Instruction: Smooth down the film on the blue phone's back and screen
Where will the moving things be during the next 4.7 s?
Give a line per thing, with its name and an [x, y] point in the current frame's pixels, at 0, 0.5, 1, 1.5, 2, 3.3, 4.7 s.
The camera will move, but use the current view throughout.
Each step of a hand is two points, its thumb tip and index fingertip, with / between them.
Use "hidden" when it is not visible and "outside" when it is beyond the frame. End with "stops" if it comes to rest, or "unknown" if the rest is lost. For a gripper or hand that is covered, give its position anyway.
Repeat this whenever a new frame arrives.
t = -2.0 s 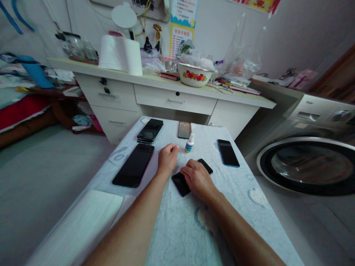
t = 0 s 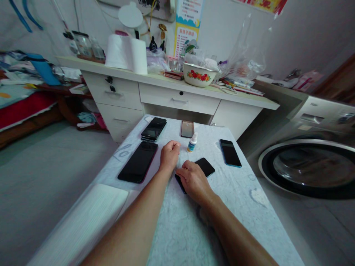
blue phone with black screen: [195, 175] [195, 174] [198, 168] [200, 165] stops
small orange scraper: hidden hidden hidden [195, 164] hidden [188, 169] [192, 173]
left hand: [179, 145]/[180, 148] [178, 145]/[179, 147] [180, 147]/[182, 148] [180, 155]/[182, 157] stops
right hand: [180, 173]/[177, 178] [186, 194]/[180, 183] [184, 179]/[182, 173] [197, 165]/[193, 165] [189, 172]/[183, 173] [191, 168]/[185, 168] [197, 174]/[191, 174]

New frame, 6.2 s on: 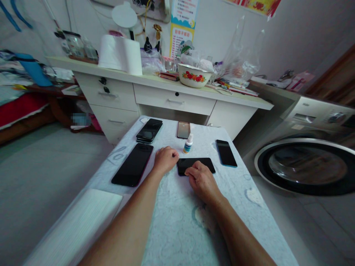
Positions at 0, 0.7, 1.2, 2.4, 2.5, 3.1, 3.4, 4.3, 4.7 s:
small orange scraper: [187, 174] [187, 175] [187, 175] [192, 174] [188, 175] [197, 174] [204, 172] [197, 174] [204, 172]
right hand: [191, 175]/[185, 174] [192, 174]/[186, 176] [194, 176]/[186, 176] [194, 173]/[189, 174] [191, 175]/[186, 176] [201, 173]/[196, 174] [207, 171]/[203, 172] [200, 173]/[195, 174] [208, 172]/[204, 172]

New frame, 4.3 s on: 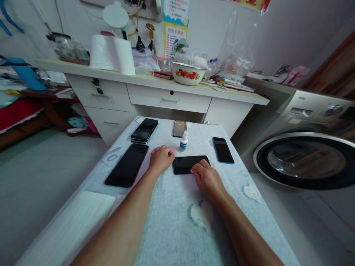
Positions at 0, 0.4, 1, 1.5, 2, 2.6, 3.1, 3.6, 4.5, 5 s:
small orange scraper: [192, 171] [200, 170] [206, 168] [198, 170] [201, 169] [205, 168] [200, 169] [206, 167] stops
right hand: [196, 171]/[191, 172] [204, 170]/[200, 170] [210, 168]/[205, 168] [201, 170]/[197, 171] [204, 170]/[200, 169] [208, 167]/[203, 168] [202, 169]/[198, 169] [209, 168]/[204, 167] stops

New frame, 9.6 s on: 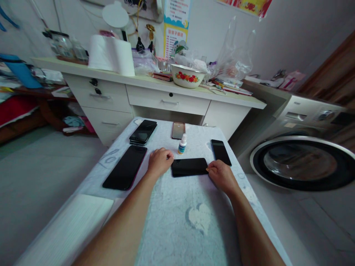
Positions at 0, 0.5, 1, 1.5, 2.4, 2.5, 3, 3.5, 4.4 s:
small orange scraper: [208, 169] [207, 167] [204, 159] [200, 158] [198, 158] [198, 159] [201, 159] [202, 159] [203, 163]
right hand: [210, 169]/[208, 170] [208, 165]/[206, 167] [205, 159]/[203, 160] [202, 158]/[198, 159] [200, 158]/[197, 160] [200, 158]/[197, 159] [202, 158]/[199, 159] [204, 158]/[201, 159] [204, 162]/[202, 163]

